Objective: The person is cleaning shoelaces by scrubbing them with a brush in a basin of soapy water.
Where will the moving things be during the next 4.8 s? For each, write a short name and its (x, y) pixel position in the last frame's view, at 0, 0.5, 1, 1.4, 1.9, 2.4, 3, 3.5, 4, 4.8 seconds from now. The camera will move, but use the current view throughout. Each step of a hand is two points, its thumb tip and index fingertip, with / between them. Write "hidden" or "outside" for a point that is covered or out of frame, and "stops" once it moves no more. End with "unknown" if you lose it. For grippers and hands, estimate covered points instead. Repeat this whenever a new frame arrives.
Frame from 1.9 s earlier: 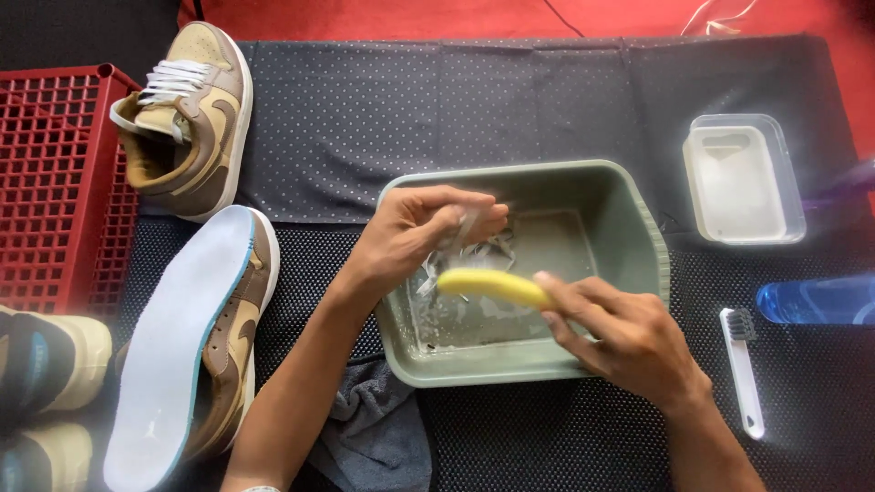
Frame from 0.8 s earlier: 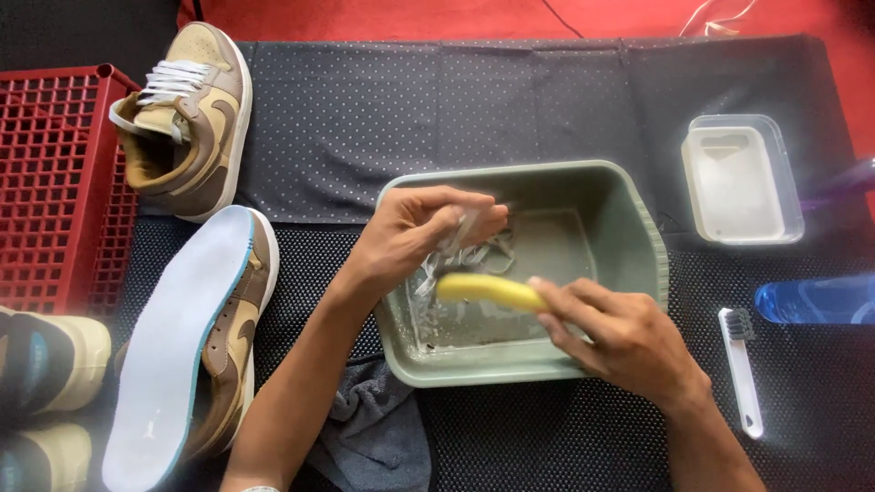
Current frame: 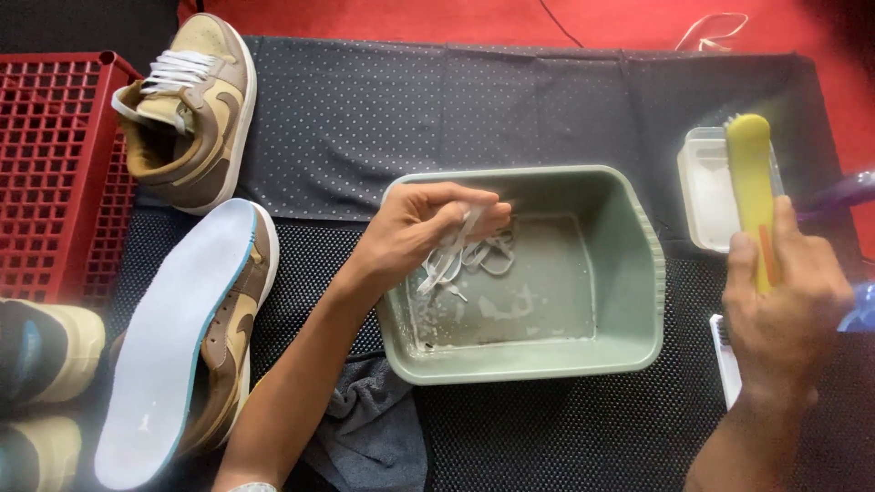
yellow scrub brush: (755, 202) (762, 208) (512, 292) (516, 296) (522, 290) (541, 264) (521, 291) (527, 281) (566, 265) (681, 330)
left hand: (472, 209)/(499, 198) (470, 212)/(495, 200) (468, 210)/(498, 199) (471, 209)/(499, 199) (475, 210)/(501, 199) (481, 219)/(495, 180) (473, 209)/(489, 182) (475, 214)/(489, 185) (478, 211)/(492, 186) (465, 214)/(480, 177)
right hand: (747, 235)/(784, 196) (759, 235)/(791, 202) (539, 325)/(530, 279) (539, 325)/(526, 283) (543, 317)/(533, 277) (558, 297)/(564, 258) (543, 322)/(533, 279) (549, 311)/(545, 271) (576, 296)/(593, 256) (678, 355)/(695, 333)

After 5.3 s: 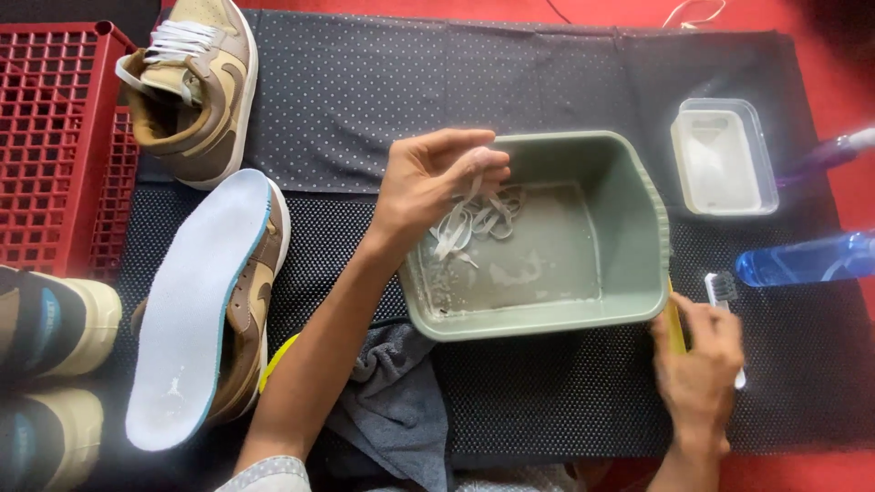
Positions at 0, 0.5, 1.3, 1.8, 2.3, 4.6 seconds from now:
white shoelace: (469, 215) (475, 218) (482, 212) stops
blue spray bottle: (818, 260) (818, 260) (827, 260) (824, 348) (610, 299) (811, 235)
left hand: (492, 161)/(498, 132) (495, 167)/(500, 131) (498, 162)/(504, 132) (508, 179)/(515, 140) (493, 173)/(516, 149) (506, 179)/(517, 151)
right hand: (662, 312)/(680, 296) outside/(853, 350) (833, 246)/outside (795, 343)/(798, 298) (569, 299)/(559, 254) (844, 275)/(853, 256)

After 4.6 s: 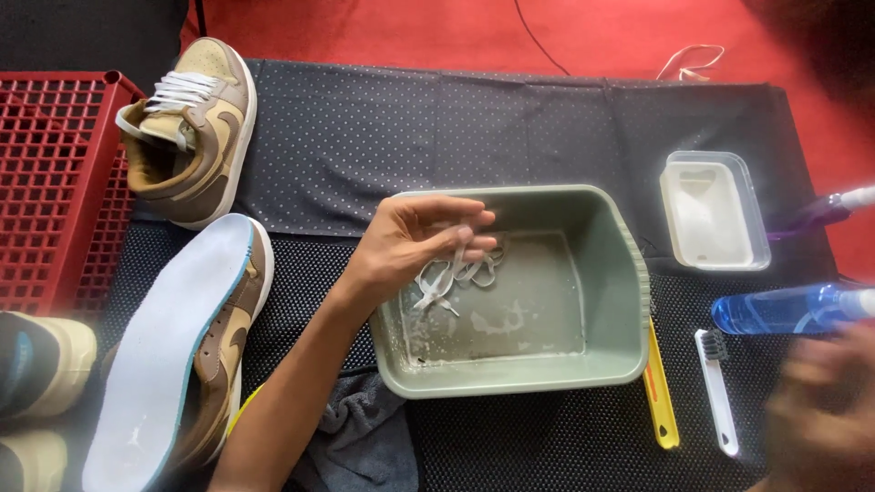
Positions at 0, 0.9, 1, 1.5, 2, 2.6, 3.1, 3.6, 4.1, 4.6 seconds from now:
yellow scrub brush: (658, 380) (684, 324) (729, 322) (531, 262) (534, 255) (536, 241) (518, 268) (518, 261) (502, 301) (524, 273)
left hand: (471, 237)/(486, 208) (468, 229)/(485, 209) (463, 220)/(484, 209) (463, 211)/(491, 224) (469, 211)/(494, 217) (470, 214)/(495, 213) (463, 213)/(484, 192) (462, 215)/(485, 193) (455, 213)/(467, 184) (467, 223)/(475, 181)
right hand: (828, 344)/(837, 324) (694, 339)/(693, 324) (734, 326)/(746, 303) (550, 290)/(545, 252) (551, 282)/(553, 236) (557, 281)/(540, 238) (536, 306)/(532, 258) (542, 293)/(533, 251) (526, 328)/(500, 293) (546, 304)/(529, 272)

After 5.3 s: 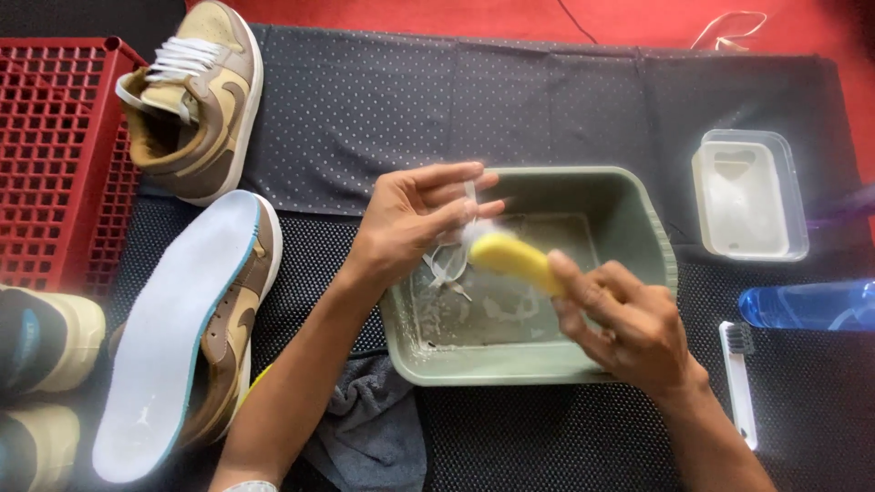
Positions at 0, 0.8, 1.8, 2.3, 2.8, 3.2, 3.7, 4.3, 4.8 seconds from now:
yellow scrub brush: (547, 272) (536, 258) (547, 268) (535, 264) (526, 274) (509, 262) (555, 241) (556, 272) (527, 240)
white shoelace: (455, 254) (460, 255) (463, 247) (458, 245) (453, 242) (453, 250) (472, 253) stops
left hand: (479, 212)/(485, 166) (483, 212)/(490, 168) (450, 186)/(456, 155) (444, 183)/(449, 158) (432, 175)/(435, 150) (429, 180)/(435, 149) (478, 194)/(491, 165) (474, 190)/(487, 164) (480, 207)/(471, 138)
right hand: (567, 302)/(550, 266) (566, 289)/(546, 253) (567, 321)/(571, 266) (556, 319)/(555, 268) (550, 316)/(544, 268) (536, 306)/(530, 258) (568, 283)/(580, 228) (581, 314)/(574, 267) (545, 289)/(547, 241)

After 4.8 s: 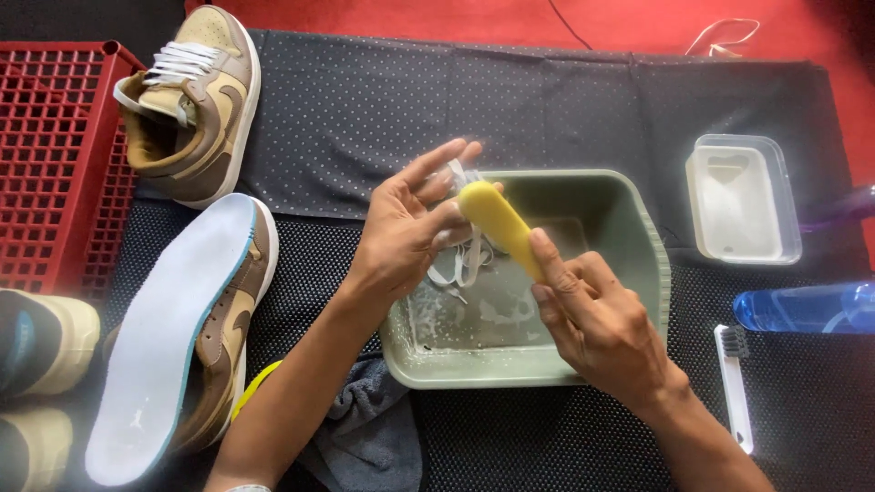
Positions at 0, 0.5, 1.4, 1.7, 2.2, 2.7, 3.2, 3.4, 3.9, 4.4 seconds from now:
yellow scrub brush: (521, 242) (538, 251) (505, 257) (547, 270) (528, 245) (551, 255) (550, 265) (535, 248) (535, 250) (538, 238)
left hand: (474, 209)/(465, 141) (453, 190)/(445, 138) (442, 184)/(437, 142) (462, 194)/(453, 138) (481, 200)/(496, 173) (476, 196)/(490, 177) (481, 197)/(494, 177) (477, 198)/(488, 180) (473, 197)/(487, 177) (478, 199)/(494, 175)
right hand: (539, 292)/(540, 243) (557, 304)/(561, 253) (534, 299)/(518, 257) (572, 315)/(568, 270) (550, 289)/(551, 246) (581, 299)/(578, 258) (577, 298)/(571, 264) (556, 282)/(545, 243) (560, 289)/(548, 246) (565, 288)/(540, 237)

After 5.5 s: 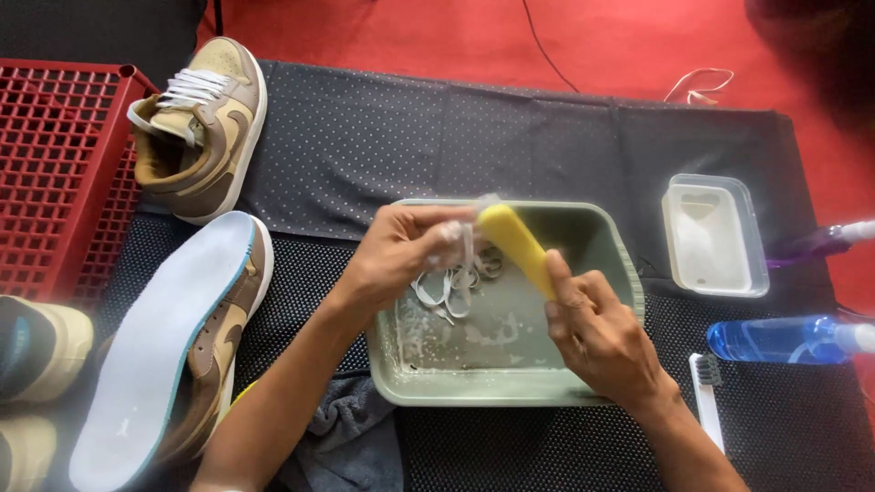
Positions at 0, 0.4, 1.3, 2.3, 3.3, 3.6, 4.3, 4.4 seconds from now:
yellow scrub brush: (535, 262) (532, 279) (493, 242) (527, 259) (533, 282) (509, 251) (511, 268) (532, 283)
left hand: (459, 229)/(480, 205) (445, 210)/(460, 187) (458, 219)/(482, 202) (459, 226)/(475, 201) (455, 221)/(474, 198) (466, 232)/(485, 208) (443, 211)/(463, 190) (444, 212)/(463, 191)
right hand: (556, 307)/(543, 262) (559, 316)/(557, 279) (514, 304)/(508, 243) (542, 328)/(551, 262) (560, 362)/(555, 281) (527, 323)/(530, 254) (540, 345)/(528, 269) (560, 362)/(552, 283)

